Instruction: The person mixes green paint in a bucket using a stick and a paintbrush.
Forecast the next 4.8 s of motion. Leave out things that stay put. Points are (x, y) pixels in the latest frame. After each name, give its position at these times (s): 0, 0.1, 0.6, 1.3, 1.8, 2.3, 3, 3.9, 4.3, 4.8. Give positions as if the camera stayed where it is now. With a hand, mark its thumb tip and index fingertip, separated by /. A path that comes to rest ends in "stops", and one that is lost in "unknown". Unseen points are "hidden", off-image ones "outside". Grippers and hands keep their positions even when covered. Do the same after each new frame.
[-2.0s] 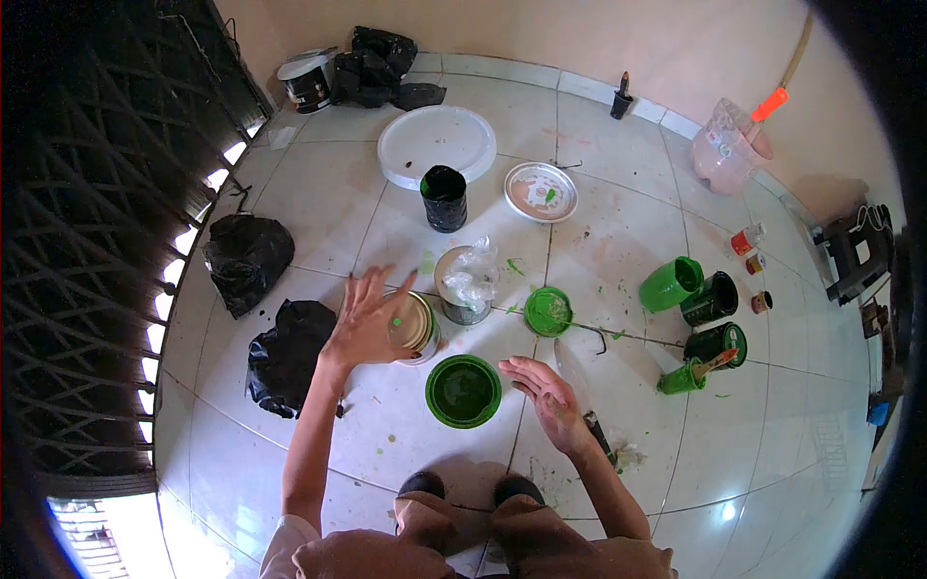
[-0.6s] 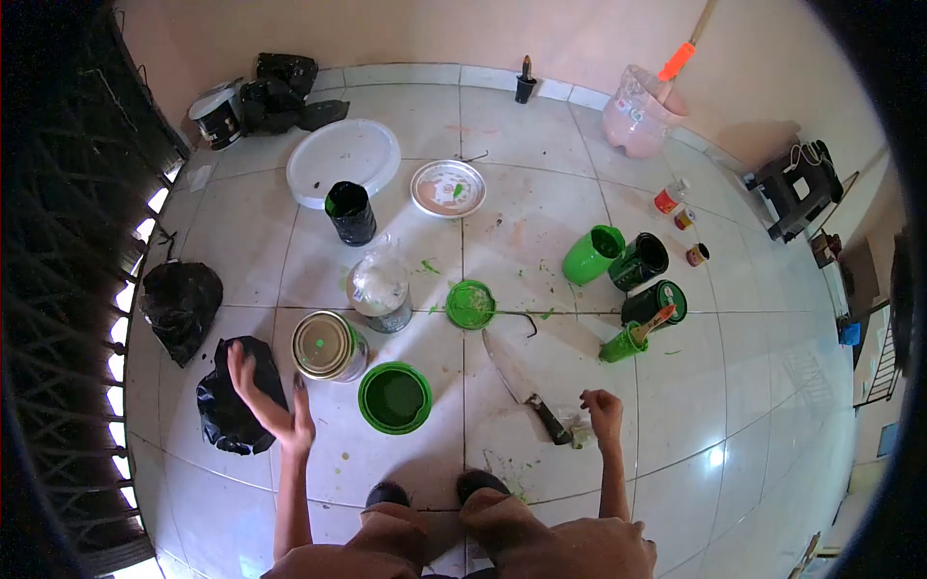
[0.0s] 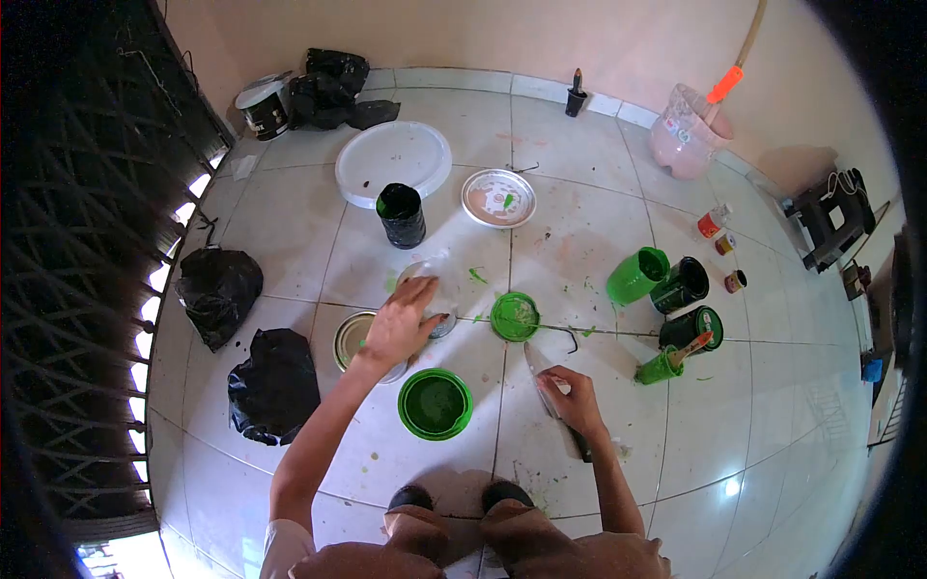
paintbrush with orange-tipped wooden handle: (685, 352) (685, 352) (685, 352) (685, 352) (685, 352) (685, 352) (685, 352) (685, 352) (685, 352) (665, 336)
left hand: (439, 319)/(435, 281) (440, 317)/(441, 283) (445, 323)/(450, 295) (438, 329)/(432, 281) (417, 283)/(406, 254) (421, 294)/(426, 259) (435, 303)/(425, 261) (367, 375)/(331, 337) (507, 468)/(528, 428) (627, 397)/(632, 338)
right hand: (541, 381)/(540, 377) (534, 387)/(533, 383) (524, 390)/(523, 385) (434, 275)/(431, 278) (434, 276)/(431, 281) (434, 293)/(431, 282) (431, 303)/(432, 286) (656, 404)/(653, 401) (690, 336)/(696, 350) (665, 352)/(674, 352)

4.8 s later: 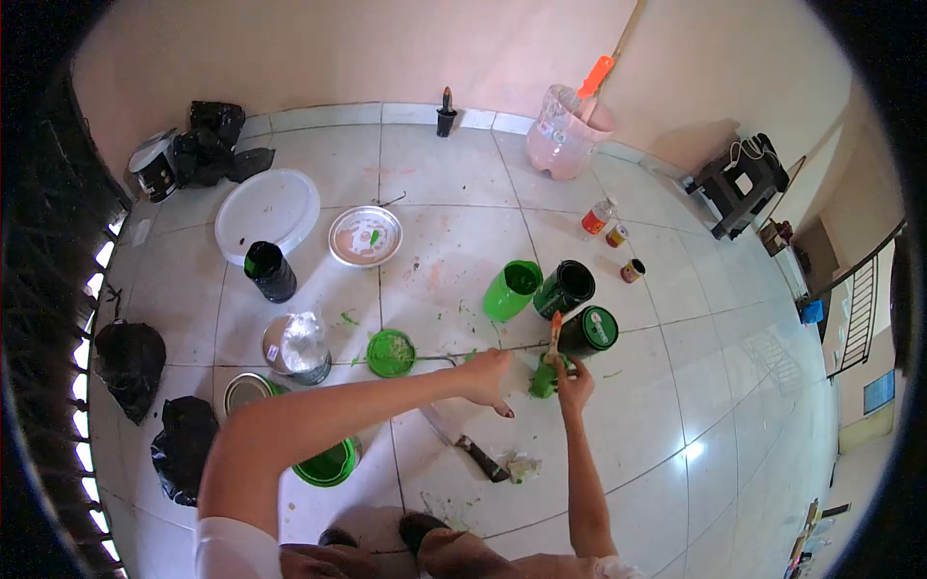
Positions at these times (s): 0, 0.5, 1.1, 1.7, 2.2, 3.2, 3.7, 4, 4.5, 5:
small green paint cup: (546, 378) (558, 394) (357, 444) (277, 492) (250, 482) (247, 478) (240, 472) (253, 472) (249, 464) (252, 463)
paintbrush with orange-tipped wooden handle: (553, 345) (564, 376) (358, 414) (222, 498) (240, 494) (197, 481) (215, 476) (214, 466) (205, 446) (206, 439)
left hand: (508, 418)/(507, 357) (564, 414)/(556, 378) (382, 480)/(372, 396) (311, 519)/(300, 470) (292, 501)/(261, 443) (292, 489)/(242, 433) (285, 483)/(233, 429) (289, 479)/(242, 425) stops
right hand: (557, 360)/(568, 357) (562, 400)/(578, 388) (353, 402)/(365, 385) (209, 490)/(243, 512) (248, 517)/(243, 489) (176, 504)/(211, 482) (193, 499)/(225, 473) (190, 454)/(236, 451) (171, 402)/(223, 422) (171, 395)/(230, 413)

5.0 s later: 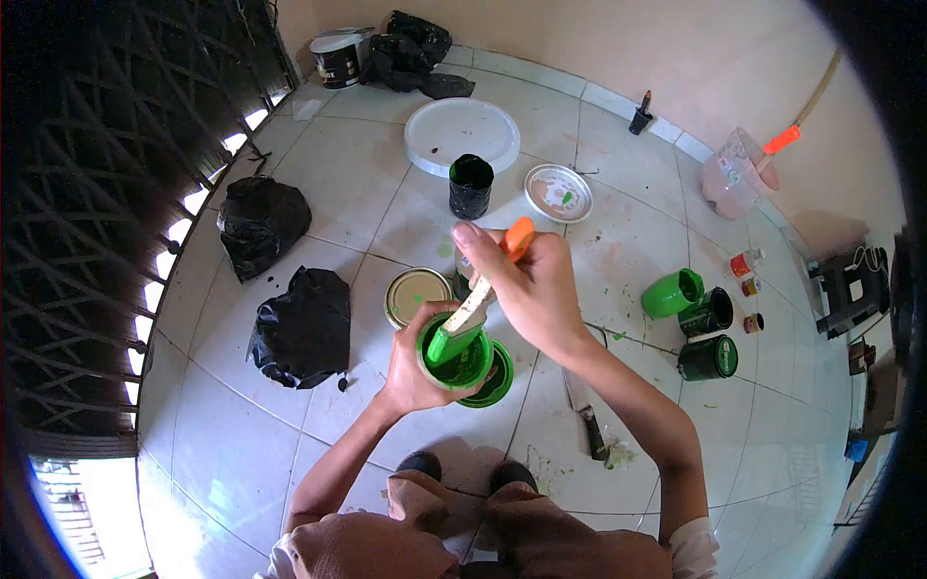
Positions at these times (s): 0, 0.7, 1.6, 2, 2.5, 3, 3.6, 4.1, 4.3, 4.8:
small green paint cup: (455, 353) (453, 352) (452, 355) (459, 357) (443, 341) (443, 332) (454, 336) (445, 335) (441, 336) (460, 346)
paintbrush with orange-tipped wooden handle: (474, 303) (461, 328) (476, 339) (463, 327) (479, 297) (477, 294) (469, 313) (479, 345) (482, 349) (488, 331)
left hand: (484, 375)/(459, 308) (485, 371)/(456, 304) (487, 379)/(461, 310) (488, 368)/(457, 305) (477, 358)/(445, 296) (476, 347)/(441, 289) (491, 358)/(456, 294) (488, 365)/(456, 296) (484, 369)/(456, 297) (500, 373)/(467, 301)
right hand: (456, 238)/(494, 288) (434, 285)/(467, 315) (424, 331)/(465, 336) (428, 291)/(469, 315) (466, 235)/(506, 285) (472, 210)/(504, 265) (463, 275)/(498, 306) (471, 378)/(491, 342) (482, 376)/(501, 357) (486, 306)/(515, 319)

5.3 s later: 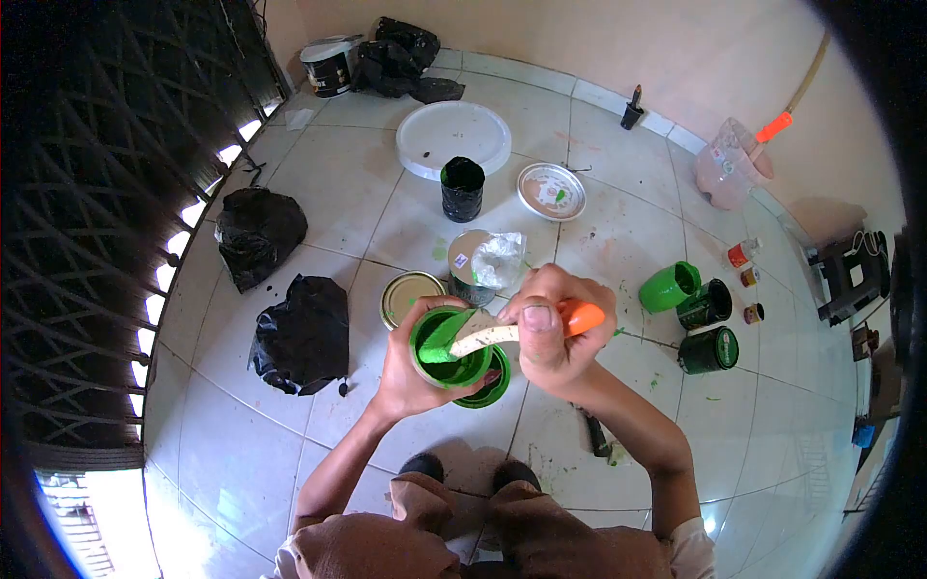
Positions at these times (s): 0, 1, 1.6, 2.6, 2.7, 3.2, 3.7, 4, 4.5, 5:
small green paint cup: (450, 347) (446, 336) (445, 350) (440, 329) (440, 330) (428, 323) (432, 326) (440, 332) (445, 330) (483, 373)
paintbrush with orange-tipped wooden handle: (488, 337) (460, 310) (460, 308) (475, 294) (466, 297) (457, 282) (478, 274) (457, 328) (460, 339) (490, 416)
left hand: (490, 379)/(459, 303) (482, 352)/(445, 291) (481, 367)/(450, 302) (477, 332)/(431, 283) (474, 331)/(428, 285) (451, 324)/(411, 281) (469, 328)/(424, 283) (480, 350)/(443, 291) (479, 363)/(453, 294) (519, 409)/(497, 332)
right hand: (492, 313)/(523, 321) (440, 260)/(481, 293) (409, 307)/(459, 316) (476, 224)/(500, 277) (455, 240)/(486, 284) (453, 211)/(470, 259) (499, 196)/(505, 233) (458, 312)/(510, 334) (436, 360)/(480, 353) (437, 514)/(497, 474)

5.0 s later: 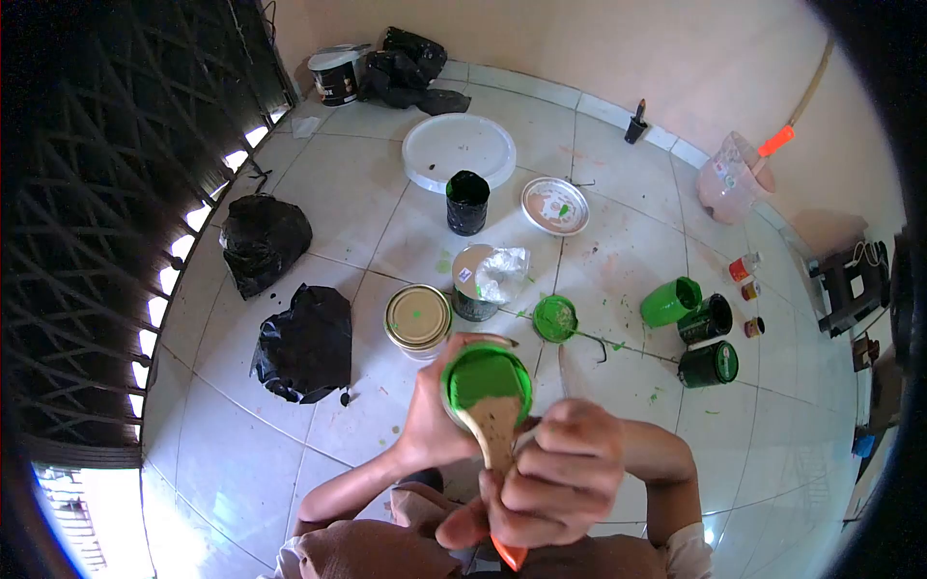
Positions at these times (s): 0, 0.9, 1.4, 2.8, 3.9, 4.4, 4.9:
small green paint cup: (487, 388) (493, 393) (490, 382) (486, 379) (493, 377) (492, 371) (491, 336)
paintbrush with orange-tipped wooden handle: (494, 431) (514, 387) (508, 365) (539, 402) (528, 349) (553, 331) (644, 308)
left hand: (521, 423)/(501, 348) (540, 430)/(512, 347) (535, 415)/(500, 335) (532, 415)/(509, 334) (507, 385)/(496, 333) (522, 382)/(495, 328) (526, 372)/(497, 295)
right hand: (441, 525)/(500, 487) (531, 389)/(574, 399) (496, 341)/(507, 353) (616, 576)/(584, 516) (585, 226)/(584, 285) (624, 247)/(611, 285) (676, 247)/(668, 260)

